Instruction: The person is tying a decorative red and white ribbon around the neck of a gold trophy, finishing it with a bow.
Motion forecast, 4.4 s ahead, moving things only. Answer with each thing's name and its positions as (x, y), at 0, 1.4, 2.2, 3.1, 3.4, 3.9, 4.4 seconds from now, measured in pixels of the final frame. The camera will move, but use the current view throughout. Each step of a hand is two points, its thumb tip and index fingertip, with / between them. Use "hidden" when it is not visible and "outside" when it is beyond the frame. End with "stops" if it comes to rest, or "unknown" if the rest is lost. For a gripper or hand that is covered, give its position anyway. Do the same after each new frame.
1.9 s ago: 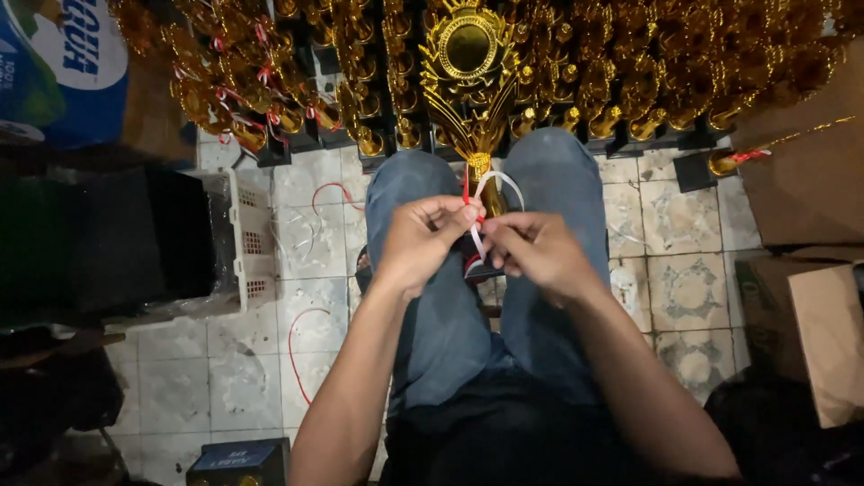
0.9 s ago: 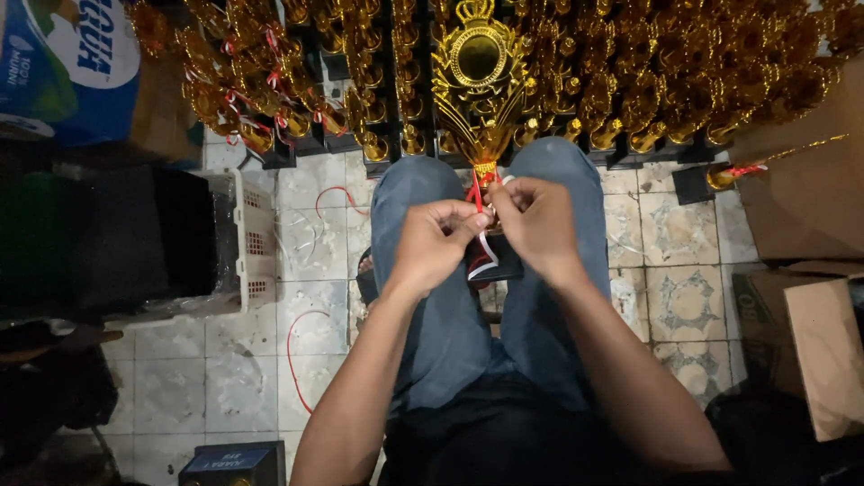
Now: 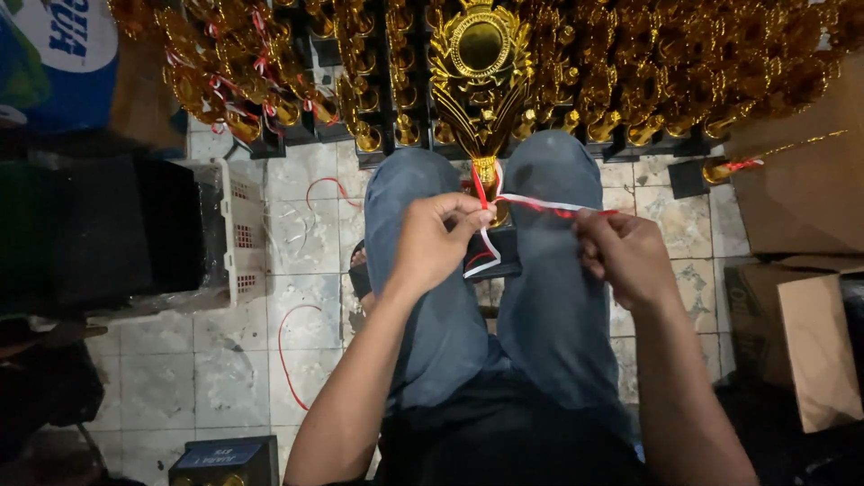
left hand: (493, 213)/(492, 210) (490, 210)/(488, 209) (490, 210)/(490, 209) (475, 205)/(476, 207) (484, 205)/(485, 202) stops
right hand: (580, 210)/(578, 234) (531, 148)/(514, 155) (504, 165)/(499, 155) (540, 169)/(527, 166) (513, 201)/(502, 195) (500, 196)/(490, 205) (496, 189)/(487, 196)

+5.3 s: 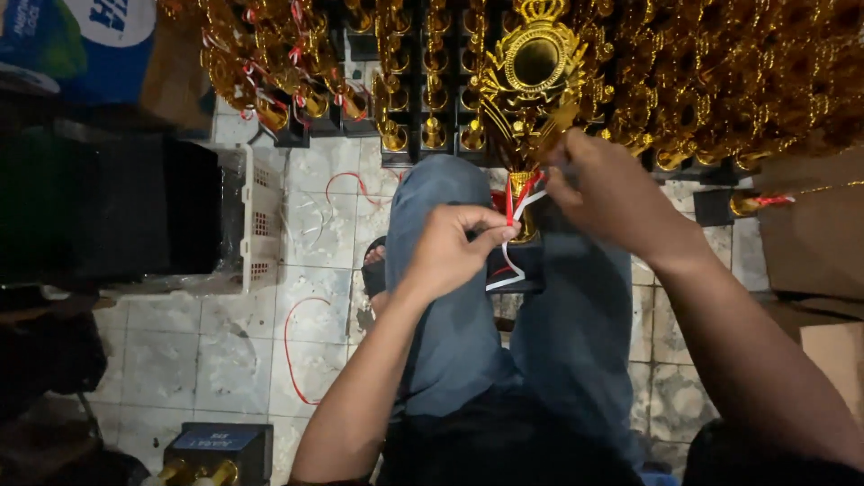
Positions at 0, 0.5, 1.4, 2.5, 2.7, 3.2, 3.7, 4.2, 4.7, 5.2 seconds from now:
right hand: (540, 182)/(548, 171) (554, 187)/(540, 180) (575, 183)/(573, 198) (542, 193)/(539, 183) (548, 204)/(536, 193) (567, 218)/(559, 201) (565, 216)/(554, 216) (559, 218)/(574, 211) (542, 222)/(539, 209) (565, 220)/(564, 219)

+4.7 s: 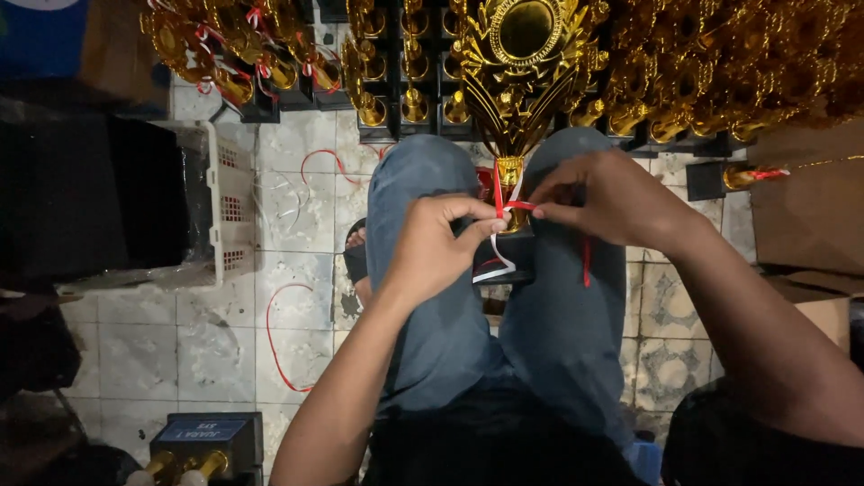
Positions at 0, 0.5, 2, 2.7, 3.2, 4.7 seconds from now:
red and white ribbon: (506, 208) (509, 207) (508, 164) (505, 163) (516, 168) (515, 169)
left hand: (500, 222)/(506, 219) (504, 221)/(508, 221) (400, 205)/(458, 166) (405, 210)/(424, 235) (378, 191)/(389, 220) (477, 369)/(489, 360)
right hand: (533, 212)/(529, 197) (558, 209)/(556, 208) (641, 158)/(649, 154) (648, 165)/(658, 160) (646, 174)/(640, 159) (534, 379)/(531, 377)

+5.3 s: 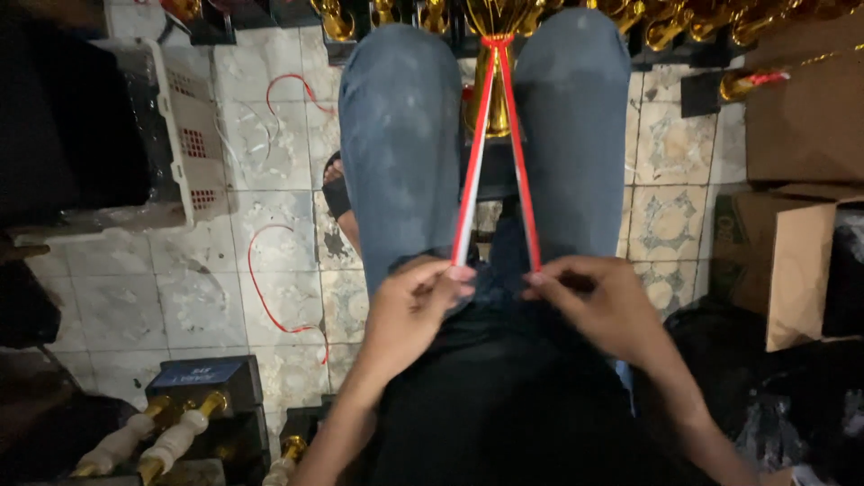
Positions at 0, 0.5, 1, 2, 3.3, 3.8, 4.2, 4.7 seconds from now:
red and white ribbon: (497, 46) (492, 55) (494, 58) (497, 39) (501, 42) (508, 40) (514, 41) (508, 46)
left hand: (458, 273)/(463, 267) (259, 132)/(270, 128) (318, 138)/(333, 142) (463, 51)/(468, 51) (454, 53)/(470, 48) (459, 72)/(488, 48) (486, 89)/(510, 52) (464, 82)/(496, 43)
right hand: (529, 280)/(525, 279) (733, 52)/(745, 95) (652, 93)/(652, 82) (535, 42)/(525, 46) (550, 41)/(552, 39) (543, 42)/(543, 34) (541, 50)/(547, 42) (548, 37)/(561, 31)

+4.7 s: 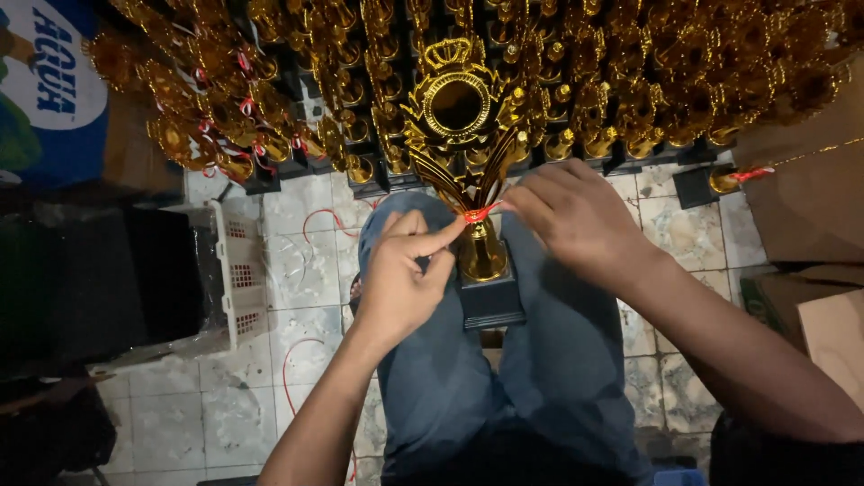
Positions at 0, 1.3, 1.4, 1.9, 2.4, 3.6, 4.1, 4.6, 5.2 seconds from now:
left hand: (443, 247)/(464, 218) (421, 266)/(426, 274) (398, 280)/(407, 286) (343, 355)/(357, 350) (300, 273)/(302, 245) (447, 247)/(453, 240) (437, 241)/(443, 249) (444, 254)/(458, 267) (453, 249)/(464, 238)
right hand: (507, 207)/(518, 201) (522, 216)/(521, 229) (537, 221)/(535, 233) (637, 287)/(623, 298) (608, 200)/(594, 192) (526, 232)/(521, 231) (539, 221)/(535, 215) (560, 225)/(546, 223) (536, 232)/(532, 224)

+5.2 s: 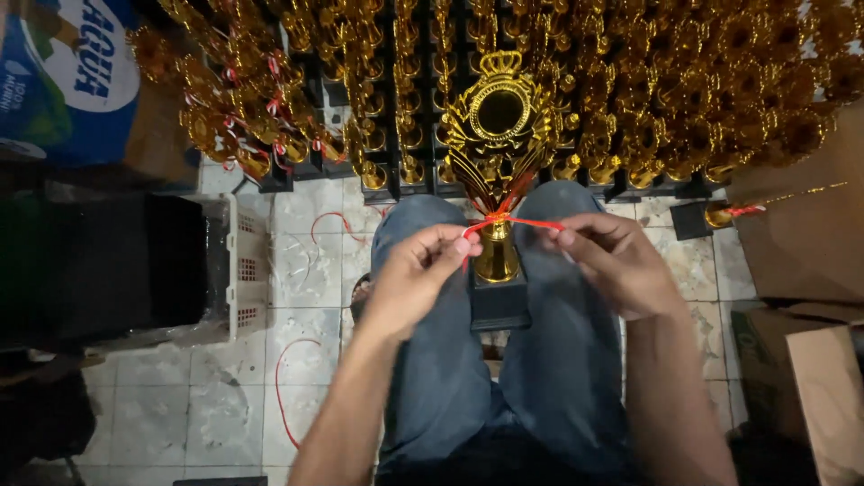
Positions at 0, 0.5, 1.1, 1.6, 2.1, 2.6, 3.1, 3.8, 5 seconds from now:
left hand: (471, 244)/(481, 236) (451, 234)/(457, 223) (487, 230)/(495, 230) (472, 250)/(491, 250) (416, 265)/(433, 258) (380, 254)/(395, 251) (453, 225)/(457, 209) (463, 227)/(469, 227) (465, 225)/(469, 239)
right hand: (548, 234)/(545, 228) (560, 218)/(555, 212) (509, 221)/(501, 211) (509, 218)/(506, 208) (588, 230)/(577, 241) (596, 227)/(597, 233) (545, 202)/(526, 202) (531, 227)/(529, 216) (549, 235)/(539, 225)

